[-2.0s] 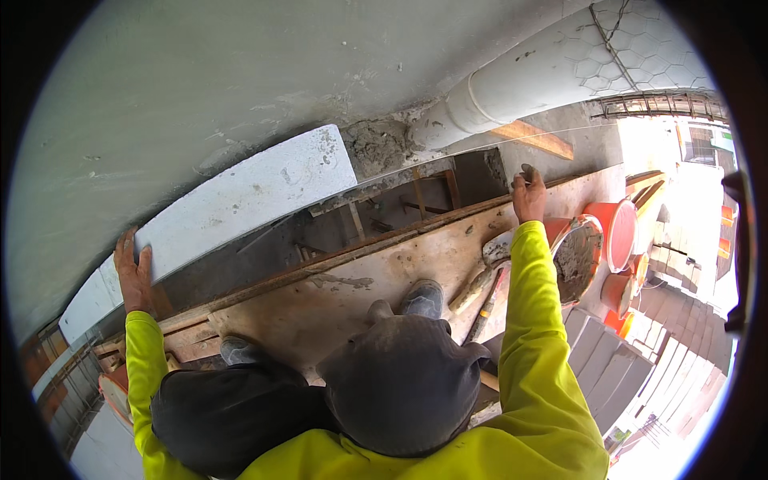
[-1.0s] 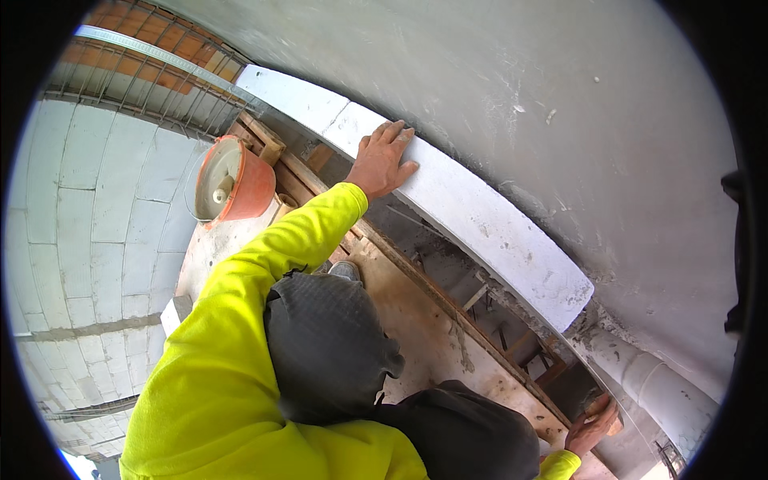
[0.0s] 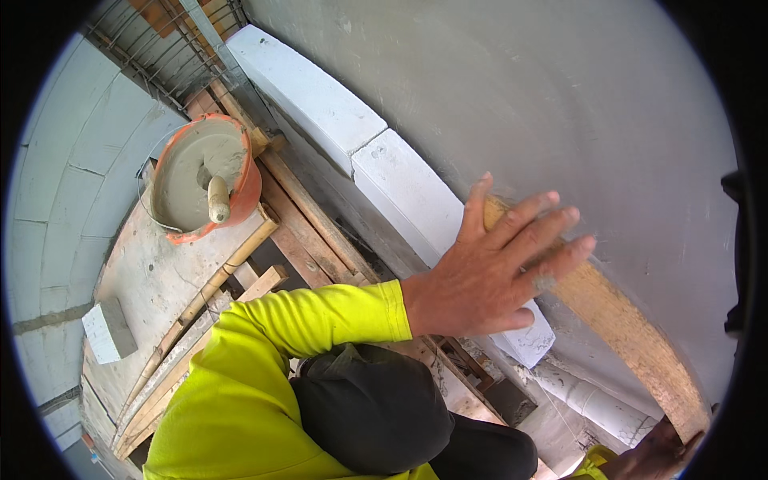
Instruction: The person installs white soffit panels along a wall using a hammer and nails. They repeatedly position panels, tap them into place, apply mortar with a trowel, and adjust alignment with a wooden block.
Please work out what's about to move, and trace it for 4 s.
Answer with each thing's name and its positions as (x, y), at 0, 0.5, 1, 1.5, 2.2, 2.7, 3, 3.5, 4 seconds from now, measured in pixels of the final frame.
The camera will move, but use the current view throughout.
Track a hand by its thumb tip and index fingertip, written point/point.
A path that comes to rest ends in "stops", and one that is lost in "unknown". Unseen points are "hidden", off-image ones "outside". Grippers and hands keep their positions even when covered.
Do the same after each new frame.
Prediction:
wooden block: (600, 306) (502, 197) (469, 184) (374, 46) (341, 65) (329, 69) (332, 53) (348, 45) (342, 44)
red-handled claw hammer: hidden hidden hidden hidden (453, 463) (467, 446) (489, 418) (575, 21) outside
left hand: (522, 312)/(581, 243) (468, 184)/(480, 139) (448, 164)/(438, 123) (421, 94)/(377, 55) (338, 52)/(319, 44) (362, 87)/(343, 58) (374, 84)/(355, 54) (395, 90)/(362, 59) (389, 94)/(360, 63)

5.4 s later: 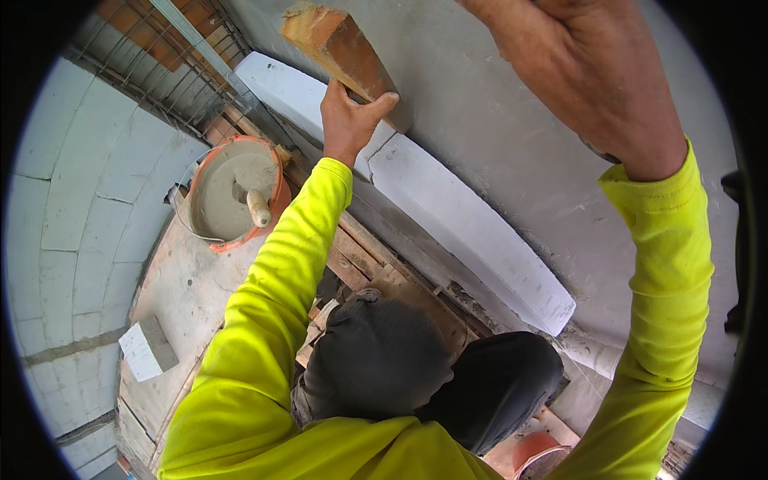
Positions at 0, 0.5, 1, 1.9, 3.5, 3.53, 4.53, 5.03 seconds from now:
wooden block: (354, 62) (352, 61) (350, 60) (354, 55) (311, 56) (308, 53) (336, 62) (343, 67)
red-handled claw hammer: hidden (422, 20) (447, 19) (498, 22) (532, 371) (534, 368) (527, 375) (544, 340)
left hand: (395, 96)/(363, 74) (395, 97)/(363, 74) (397, 97)/(368, 75) (399, 92)/(366, 71) (340, 67)/(329, 57) (340, 67)/(328, 57) (386, 90)/(360, 69) (405, 176)/(392, 150)
right hand: (459, 21)/outside (458, 53)/(427, 15) outside (449, 21)/outside (531, 376)/(534, 365) (534, 371)/(536, 361) (530, 400)/(537, 382) (533, 369)/(545, 348)

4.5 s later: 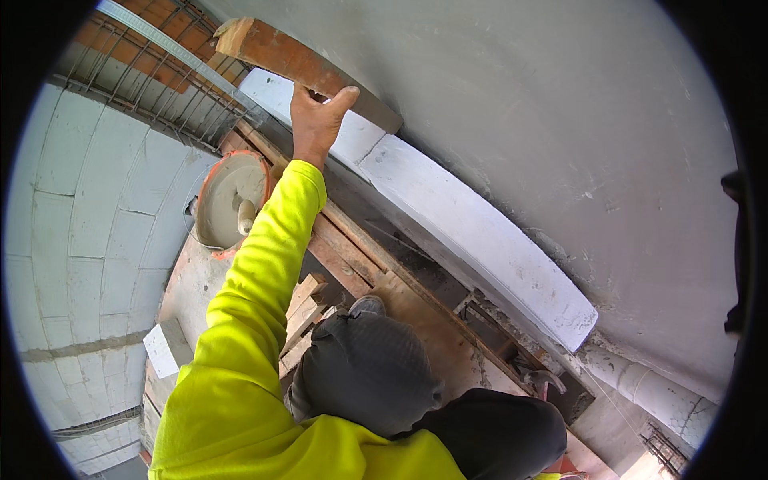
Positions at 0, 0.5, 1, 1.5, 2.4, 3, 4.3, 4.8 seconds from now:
red-handled claw hammer: (541, 394) (557, 357) (516, 437) (542, 413) (546, 403) (541, 406) (553, 398) (542, 415)
left hand: (355, 90)/(331, 73) (383, 176)/(367, 151) (512, 302)/(562, 273) (508, 296)/(560, 277) (508, 298)/(560, 276) (524, 290)/(556, 272) (516, 302)/(550, 291) (516, 312)/(554, 298)
right hand: (541, 421)/(551, 402) (542, 390)/(559, 365) (498, 444)/(513, 437) (523, 425)/(541, 414) (531, 416)/(546, 401) (535, 413)/(537, 401) (542, 408)/(551, 392) (525, 424)/(535, 412)

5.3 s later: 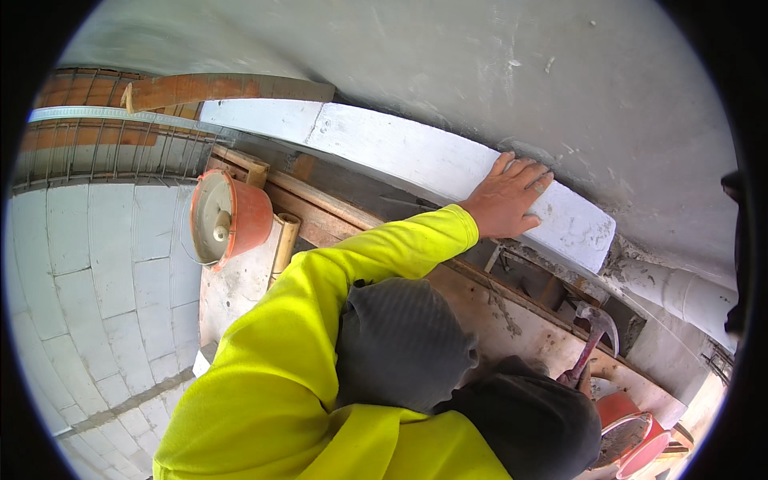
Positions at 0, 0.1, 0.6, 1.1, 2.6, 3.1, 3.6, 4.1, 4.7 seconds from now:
red-handled claw hammer: (586, 354) (594, 347) (613, 332) (597, 357) (596, 304) (574, 404) (540, 427) (547, 428) (547, 428)
wooden-handled mortar trowel: (592, 393) (592, 393) (592, 393) (592, 393) (592, 393) (592, 393) (592, 393) (579, 407) outside
left hand: (537, 220)/(552, 178) (537, 221)/(549, 176) (535, 219)/(548, 175) (521, 211)/(546, 177) (506, 197)/(539, 169) (502, 195)/(534, 160) (499, 191)/(532, 156) (516, 215)/(537, 169) (531, 202)/(564, 179)
right hand: (567, 376)/(581, 361) (572, 370)/(587, 354) (587, 353)/(602, 337) (567, 370)/(574, 354) (571, 291)/(570, 277) (537, 403)/(549, 397) (524, 420)/(529, 424) (541, 406)/(552, 407) outside

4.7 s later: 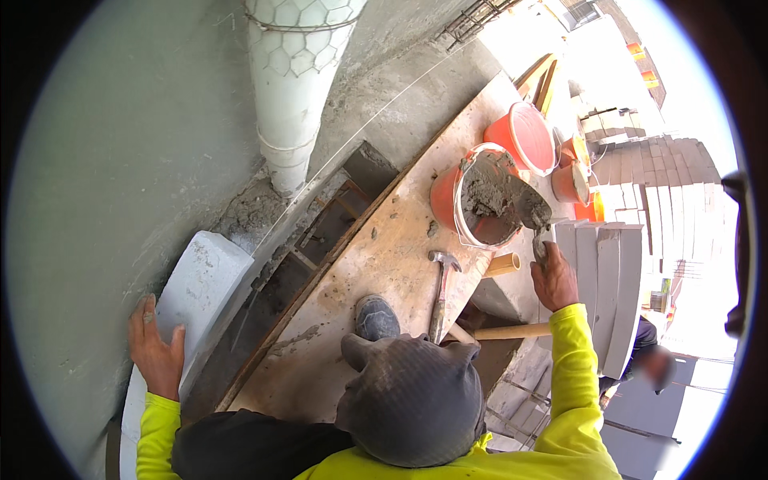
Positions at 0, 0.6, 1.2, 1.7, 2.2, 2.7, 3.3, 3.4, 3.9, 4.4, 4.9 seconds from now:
wooden-handled mortar trowel: (536, 223) (524, 191) (509, 229) (480, 219) (499, 252) (181, 269) (155, 251) (158, 249) (528, 219) (497, 214) (499, 233)
orange bucket of thick mortar: (480, 196) (477, 203) (485, 222) (470, 213) (471, 212) (471, 212) (471, 212) (471, 212) (471, 212) (462, 208) (474, 224)
left hand: (178, 325)/(157, 291) (456, 223)/(446, 216) (463, 252)/(457, 207) (445, 250)/(437, 231) (295, 317)/(298, 295) (195, 321)/(158, 305) (199, 323)/(160, 306) (200, 325)/(161, 307) (266, 291)/(271, 253) (434, 227)/(431, 205) (434, 246)/(436, 224)
right hand: (533, 263)/(542, 245) (516, 217)/(515, 209) (500, 267)/(500, 252) (462, 256)/(456, 237) (530, 292)/(516, 261) (300, 259)/(248, 230) (253, 241)/(202, 232) (265, 243)/(213, 228) (531, 260)/(532, 238) (493, 237)/(491, 228) (489, 266)/(488, 249)

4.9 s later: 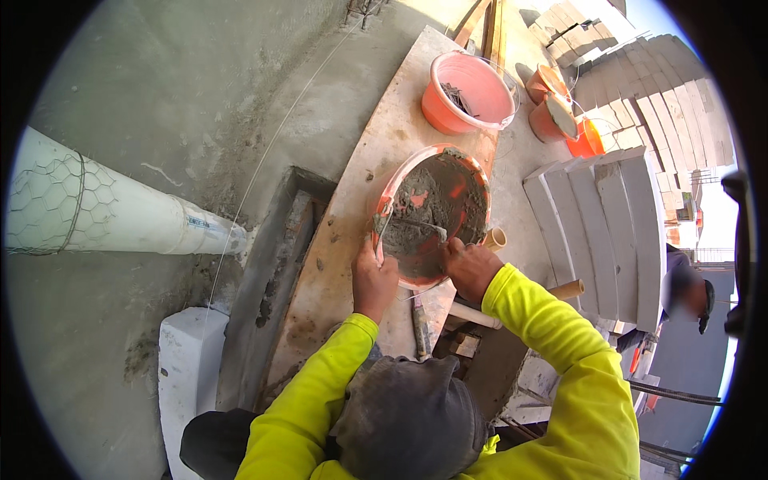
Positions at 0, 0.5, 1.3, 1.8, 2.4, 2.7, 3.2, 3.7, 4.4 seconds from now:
wooden-handled mortar trowel: (437, 233) (440, 244) (418, 268) (435, 235) (224, 325) (163, 317) (177, 342) (152, 335) (154, 338)
orange bucket of thick mortar: (430, 216) (436, 219) (438, 234) (424, 190) (428, 202) stops
left hand: (383, 259)/(380, 233) (391, 261)/(387, 236) (378, 275)/(383, 248) (386, 233)/(369, 211) (186, 410)/(159, 397) (199, 410)/(165, 402) stops
right hand: (458, 259)/(453, 240) (458, 271)/(454, 253) (424, 294)/(416, 277) (450, 286)/(440, 253) (282, 357)/(245, 329) (208, 317)/(168, 318) (205, 332)/(176, 338) (172, 321)/(152, 326) (176, 330)/(158, 329)

